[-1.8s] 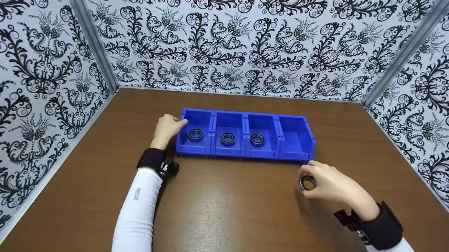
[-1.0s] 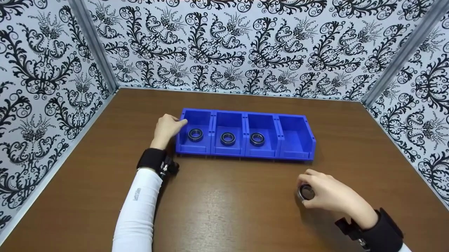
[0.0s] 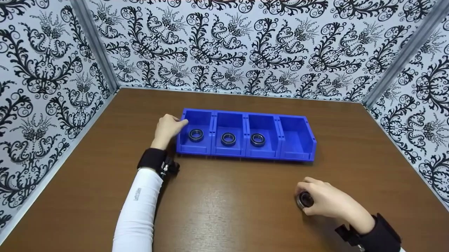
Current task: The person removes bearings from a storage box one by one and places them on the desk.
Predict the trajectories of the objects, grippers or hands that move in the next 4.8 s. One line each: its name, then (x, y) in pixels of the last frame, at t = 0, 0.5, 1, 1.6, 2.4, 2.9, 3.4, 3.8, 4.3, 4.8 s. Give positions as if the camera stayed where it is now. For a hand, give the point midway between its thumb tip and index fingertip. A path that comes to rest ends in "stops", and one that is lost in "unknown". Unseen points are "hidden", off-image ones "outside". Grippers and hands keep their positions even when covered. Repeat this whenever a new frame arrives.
right hand: (302, 206) (302, 207) (301, 208) (302, 207) (301, 208) (301, 206) (302, 200) (303, 190) (300, 177) (295, 168)

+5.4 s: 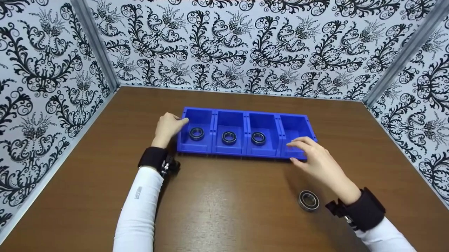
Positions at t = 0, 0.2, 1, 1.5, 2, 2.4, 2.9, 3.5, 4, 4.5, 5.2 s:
right hand: (290, 154) (288, 150) (273, 137) (266, 133) (260, 132) (258, 132) (256, 134) (256, 138) stops

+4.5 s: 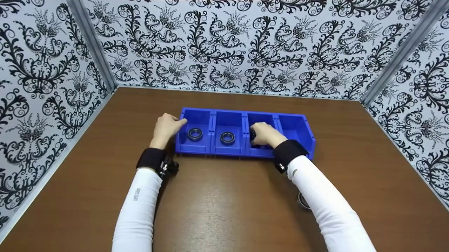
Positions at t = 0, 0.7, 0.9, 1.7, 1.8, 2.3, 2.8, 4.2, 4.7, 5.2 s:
black and silver ball bearing: (253, 135) (253, 135) (253, 135) (255, 133) (255, 134) (256, 133) (257, 132) (260, 129) stops
right hand: (255, 141) (254, 141) (254, 142) (254, 140) (254, 139) (255, 138) (256, 137) (257, 133) stops

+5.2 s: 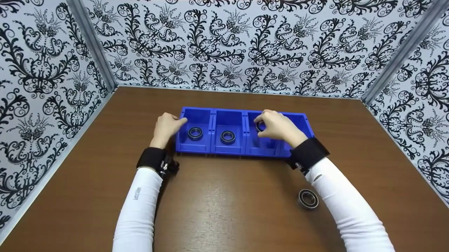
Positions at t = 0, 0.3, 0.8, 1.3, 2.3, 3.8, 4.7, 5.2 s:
black and silver ball bearing: (262, 127) (261, 127) (262, 127) (263, 129) (263, 133) (263, 140) (266, 151) (266, 157)
right hand: (259, 130) (259, 130) (259, 130) (260, 132) (259, 136) (259, 143) (261, 155) (261, 160)

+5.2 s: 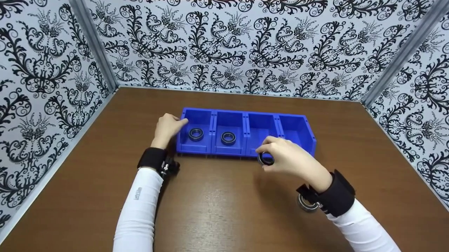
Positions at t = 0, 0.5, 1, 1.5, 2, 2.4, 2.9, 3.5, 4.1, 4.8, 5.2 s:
black and silver ball bearing: (267, 158) (266, 164) (266, 173) (268, 179) (269, 185) (269, 190) (268, 194) (266, 199) stops
right hand: (262, 161) (262, 168) (262, 176) (264, 183) (266, 190) (266, 195) (265, 200) (263, 203) stops

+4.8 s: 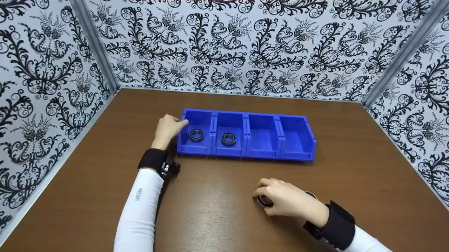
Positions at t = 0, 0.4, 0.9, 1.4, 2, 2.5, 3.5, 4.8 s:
right hand: (262, 205) (261, 205) (261, 205) (261, 204) (264, 198) (270, 183) (295, 157) (317, 141)

